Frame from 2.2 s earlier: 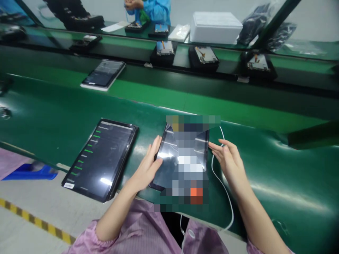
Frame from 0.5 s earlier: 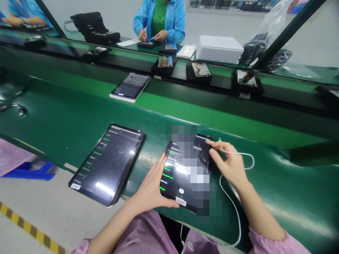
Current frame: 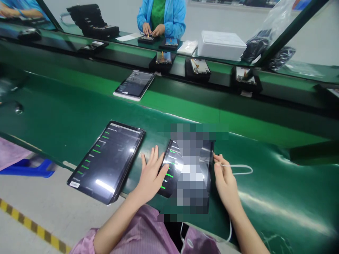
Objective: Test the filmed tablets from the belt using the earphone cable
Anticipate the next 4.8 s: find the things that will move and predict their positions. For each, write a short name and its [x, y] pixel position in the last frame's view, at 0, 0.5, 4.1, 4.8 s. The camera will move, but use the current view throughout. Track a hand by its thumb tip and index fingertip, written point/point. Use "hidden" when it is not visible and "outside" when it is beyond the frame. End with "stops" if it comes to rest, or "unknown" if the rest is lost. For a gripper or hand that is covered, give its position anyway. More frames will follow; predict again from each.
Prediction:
black tablet with protective film: [186, 171] [198, 188] [288, 140] [288, 140]
black tablet with protective film: [135, 83] [135, 83] [193, 155] [184, 196]
white foam pad: [127, 97] [127, 97] [182, 182] [179, 245]
white earphone cable: [249, 171] [243, 162] hidden [244, 166]
left hand: [167, 163]/[166, 152] [171, 164]/[170, 157] [180, 172]/[172, 165] [179, 242]/[159, 190]
right hand: [216, 161]/[214, 156] [233, 164]/[220, 158] unknown

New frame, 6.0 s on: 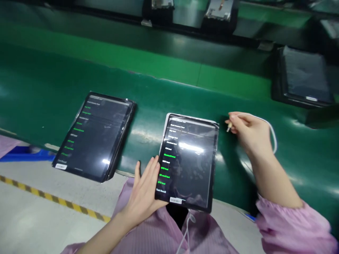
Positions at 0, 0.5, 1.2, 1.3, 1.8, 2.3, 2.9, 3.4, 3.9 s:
black tablet with protective film: [188, 162] [185, 161] [184, 163] [184, 162] [187, 161] [190, 157] [192, 155] [192, 152] [193, 148]
white foam pad: [166, 123] [164, 121] [163, 120] [164, 120] [169, 118] [170, 118] [172, 117] [172, 115] [173, 111]
white earphone cable: [271, 128] [266, 129] [221, 120] [222, 120] [252, 114] [249, 110] [249, 110] [261, 120] [245, 157]
left hand: [173, 195]/[158, 162] [177, 200]/[159, 160] [179, 200]/[158, 160] [179, 200]/[158, 159] [180, 197]/[158, 160] [183, 198]/[163, 159] [186, 198]/[163, 160] [187, 195]/[165, 158] [189, 190]/[171, 153]
right hand: [228, 114]/[228, 120] [224, 108]/[223, 114] [215, 112]/[215, 115] [215, 113]/[215, 117] [222, 117]/[225, 122] [216, 113]/[224, 120] [219, 115]/[224, 126] [223, 115]/[226, 128] [196, 246]/[187, 240]

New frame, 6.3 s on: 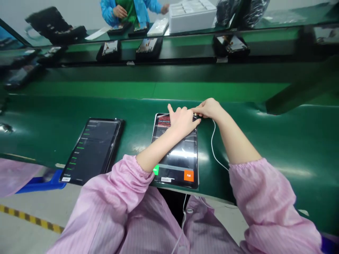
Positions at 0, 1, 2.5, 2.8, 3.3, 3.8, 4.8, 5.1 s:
black tablet with protective film: [176, 150] [171, 157] [184, 134] [174, 141] [179, 133] [180, 129] [195, 180] [177, 138]
white earphone cable: [212, 143] [213, 147] hidden [237, 158] [237, 154] [216, 153] [272, 79] [255, 140]
left hand: [197, 118]/[190, 114] [196, 119]/[192, 118] [116, 126]/[137, 118] [106, 132]/[128, 121] [110, 121]/[139, 112] [112, 114]/[142, 112] [139, 107]/[144, 111] [97, 101]/[130, 104]

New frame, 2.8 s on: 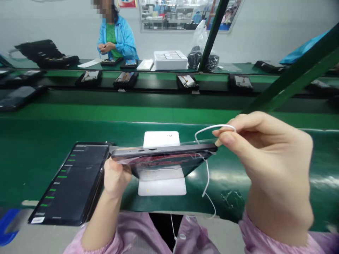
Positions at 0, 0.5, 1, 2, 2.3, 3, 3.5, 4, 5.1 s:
black tablet with protective film: [163, 161] [167, 154] [168, 150] [183, 197] [165, 159] [165, 155] [167, 154] [170, 152] [171, 152]
white earphone cable: [208, 173] [204, 172] [190, 173] [226, 116] [225, 161] [226, 171] [199, 162] [200, 170] [195, 169]
left hand: [110, 160]/[125, 148] [115, 151]/[134, 140] [116, 146]/[137, 139] [135, 137]/[138, 138] [110, 140]/[129, 136] [120, 147]/[132, 136] [122, 148]/[134, 139] [122, 151]/[136, 144] [122, 151]/[140, 143]
right hand: [215, 132]/[226, 133] [209, 127]/[213, 126] [202, 120]/[211, 126] [311, 38]/[251, 78] unknown

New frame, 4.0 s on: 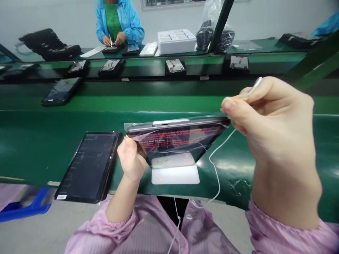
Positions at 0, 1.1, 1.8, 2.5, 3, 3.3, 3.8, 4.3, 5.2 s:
black tablet with protective film: [176, 140] [176, 141] [173, 140] [176, 138] [216, 194] [223, 182] [187, 167] [171, 151] [178, 165]
white foam pad: [175, 174] [175, 174] [175, 174] [175, 174] [175, 174] [175, 174] [175, 174] [175, 174] [187, 169]
white earphone cable: [211, 157] [204, 156] [222, 162] [212, 155] [228, 103] [232, 110] [272, 122] [213, 170] [206, 180]
left hand: [127, 137]/[141, 131] [127, 137]/[146, 131] [126, 133]/[144, 125] [134, 136]/[151, 128] [174, 148]/[191, 151] [180, 149]/[198, 150] [157, 137]/[171, 139] [152, 127]/[162, 130] [154, 155]/[157, 151]
right hand: [218, 101]/[248, 113] [228, 98]/[242, 107] [219, 99]/[232, 105] [215, 101]/[212, 105] [220, 95]/[223, 108] [225, 99]/[227, 108] [250, 116]/[249, 117] [216, 145]/[216, 145] [191, 148]/[191, 154]

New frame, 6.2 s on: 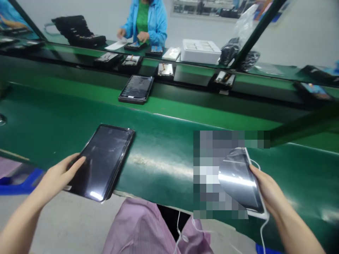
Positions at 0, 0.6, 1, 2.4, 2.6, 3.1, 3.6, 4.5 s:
black tablet with protective film: [229, 178] [238, 168] stops
black tablet with protective film: hidden [128, 161] [141, 163] [141, 161] [160, 166] [174, 170] stops
black tablet with protective film: [137, 88] [137, 88] [137, 88] [137, 88] [137, 88] [158, 90] [172, 92] [97, 144]
white foam pad: [257, 214] [233, 202] stops
white earphone cable: [263, 224] [238, 202] [222, 188] [192, 151] [210, 158] [214, 163] [212, 158] [216, 156]

